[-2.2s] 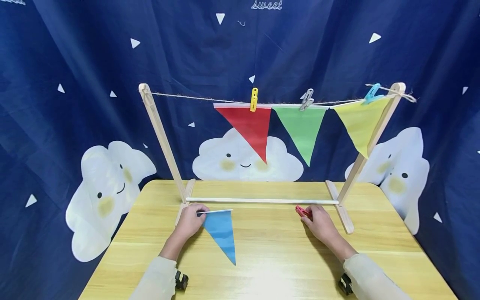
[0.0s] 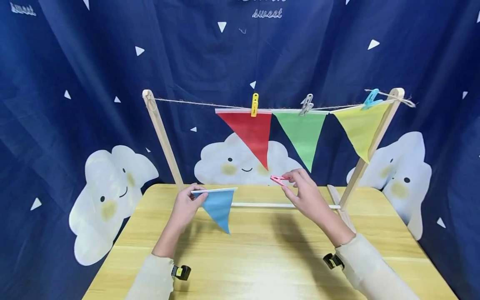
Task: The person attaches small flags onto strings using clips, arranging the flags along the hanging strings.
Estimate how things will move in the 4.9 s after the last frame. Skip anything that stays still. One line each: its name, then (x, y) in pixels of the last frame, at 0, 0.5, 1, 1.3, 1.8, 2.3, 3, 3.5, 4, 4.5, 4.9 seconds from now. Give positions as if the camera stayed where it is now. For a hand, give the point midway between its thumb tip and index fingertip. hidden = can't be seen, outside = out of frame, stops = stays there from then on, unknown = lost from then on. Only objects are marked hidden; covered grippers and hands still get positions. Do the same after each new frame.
blue triangular flag: (219, 206) (217, 200) (212, 188) (210, 181) (208, 171) (206, 161) (202, 149) (201, 142) (199, 135) (197, 132) (197, 132)
red clothespin: (279, 179) (269, 170) (258, 159) (251, 151) (242, 139) (235, 126) (222, 103) (214, 98) (207, 93) (205, 96) (202, 99)
left hand: (205, 194) (203, 187) (197, 173) (195, 163) (191, 153) (187, 143) (181, 132) (179, 124) (176, 115) (174, 110) (174, 106)
right hand: (282, 183) (271, 172) (260, 160) (254, 153) (243, 138) (236, 126) (220, 104) (212, 97) (204, 89) (200, 88) (197, 92)

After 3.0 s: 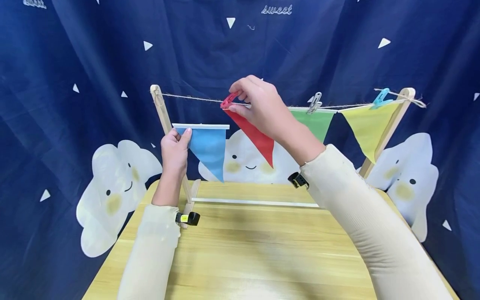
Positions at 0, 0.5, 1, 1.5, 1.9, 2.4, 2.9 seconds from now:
blue triangular flag: (209, 146) (208, 139) (206, 132) (204, 128) stops
red clothespin: (230, 100) (222, 94) (215, 90) (213, 92) (210, 95) (208, 100) (205, 102)
left hand: (188, 128) (186, 120) (183, 111) (182, 106) stops
right hand: (228, 101) (220, 93) (213, 85) (208, 85) (205, 88) (203, 92) (201, 95)

